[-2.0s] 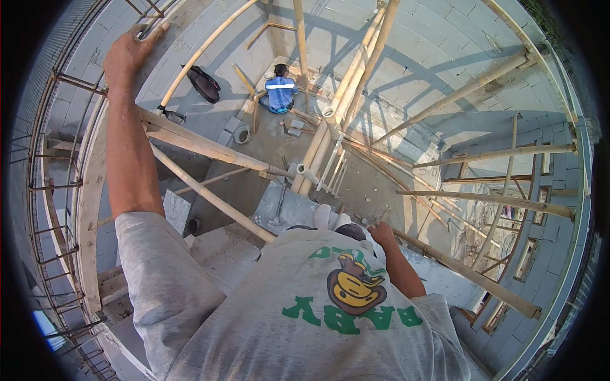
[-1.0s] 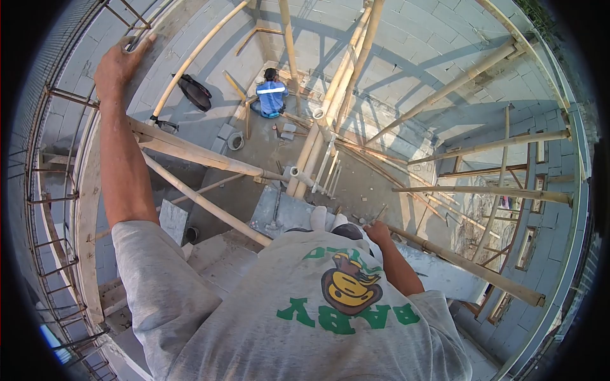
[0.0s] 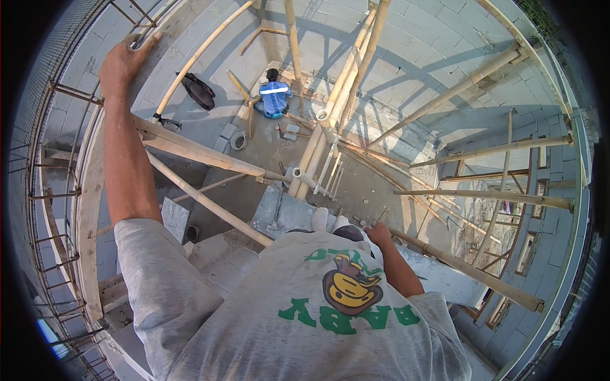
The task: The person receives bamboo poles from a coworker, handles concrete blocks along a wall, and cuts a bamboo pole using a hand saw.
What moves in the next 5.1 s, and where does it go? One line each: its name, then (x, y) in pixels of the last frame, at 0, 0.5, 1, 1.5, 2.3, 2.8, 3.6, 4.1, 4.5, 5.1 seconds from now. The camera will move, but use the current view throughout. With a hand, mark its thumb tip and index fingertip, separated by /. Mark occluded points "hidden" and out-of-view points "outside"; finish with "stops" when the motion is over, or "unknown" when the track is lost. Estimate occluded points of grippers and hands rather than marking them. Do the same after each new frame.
left hand: (161, 38)/(138, 39) (161, 38)/(136, 38) (160, 38)/(137, 38) (152, 38)/(134, 38) (297, 201)/(287, 196) (293, 270)/(292, 270) (283, 310)/(283, 307) outside outside outside
right hand: (364, 228)/(372, 229) (364, 228)/(373, 228) (364, 228)/(372, 227) (360, 231)/(367, 233) (387, 229)/(392, 226) (378, 213)/(382, 212) (304, 236)/(307, 235) outside outside unknown

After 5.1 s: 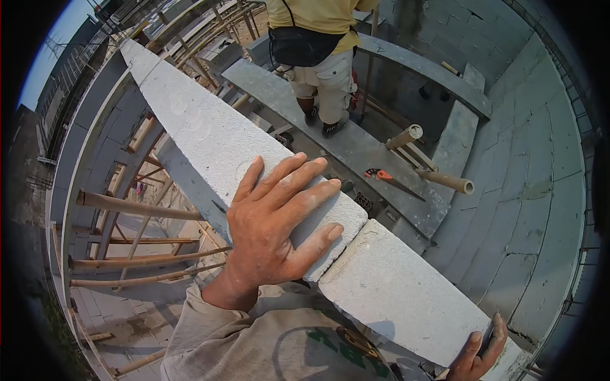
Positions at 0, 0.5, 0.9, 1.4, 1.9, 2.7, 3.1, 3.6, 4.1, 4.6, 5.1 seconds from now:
left hand: (332, 228)/(331, 189) (332, 226)/(328, 188) (331, 227)/(326, 189) (324, 226)/(325, 191) (318, 229)/(324, 195) (320, 231)/(320, 199) (319, 227)/(321, 200) (318, 228)/(323, 204) (339, 250)/(340, 200) (366, 272)/(374, 215) (364, 287)/(372, 221)

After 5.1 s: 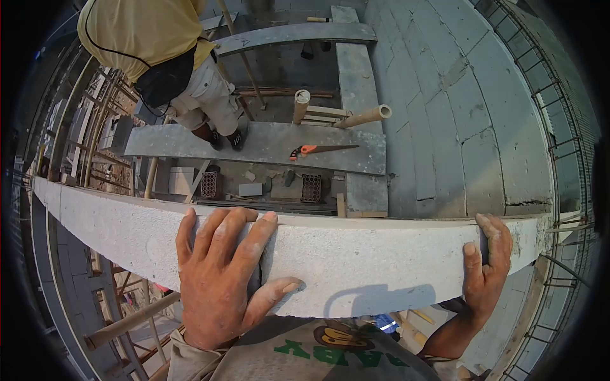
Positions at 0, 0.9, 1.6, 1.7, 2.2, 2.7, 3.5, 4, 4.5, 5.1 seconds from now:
hand saw with orange handle: (321, 150) (321, 150) (321, 150) (321, 150) (321, 150) (321, 150) (321, 150) (321, 150) (321, 150) (372, 48)
left hand: (302, 288)/(267, 225) (307, 301)/(272, 231) (292, 291)/(264, 235) (291, 291)/(261, 231) (288, 291)/(254, 234) (284, 289)/(253, 232) unknown
right hand: (468, 244)/(482, 222) (472, 241)/(484, 223) (413, 198)/(430, 174) (393, 187)/(413, 161) (380, 185)/(398, 156) (377, 180)/(394, 151) (372, 174)/(388, 145) (371, 180)/(389, 146) (338, 91)/(344, 29) (393, 42)/(405, 53)

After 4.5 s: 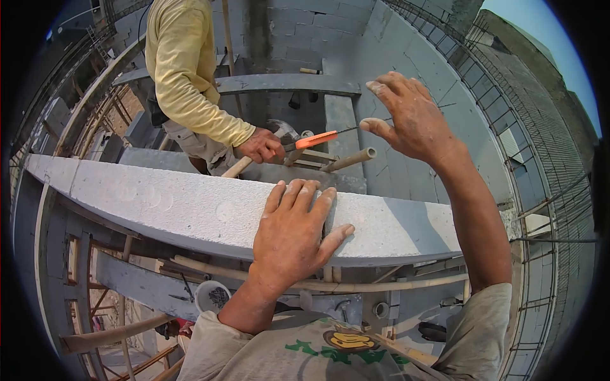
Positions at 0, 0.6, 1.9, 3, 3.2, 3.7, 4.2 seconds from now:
hand saw with orange handle: (322, 137) (377, 105) outside outside hidden outside outside
left hand: (346, 229)/(329, 191) (344, 230)/(328, 194) outside unknown
right hand: (372, 119)/(377, 88) (401, 97)/(405, 102) outside outside outside outside outside

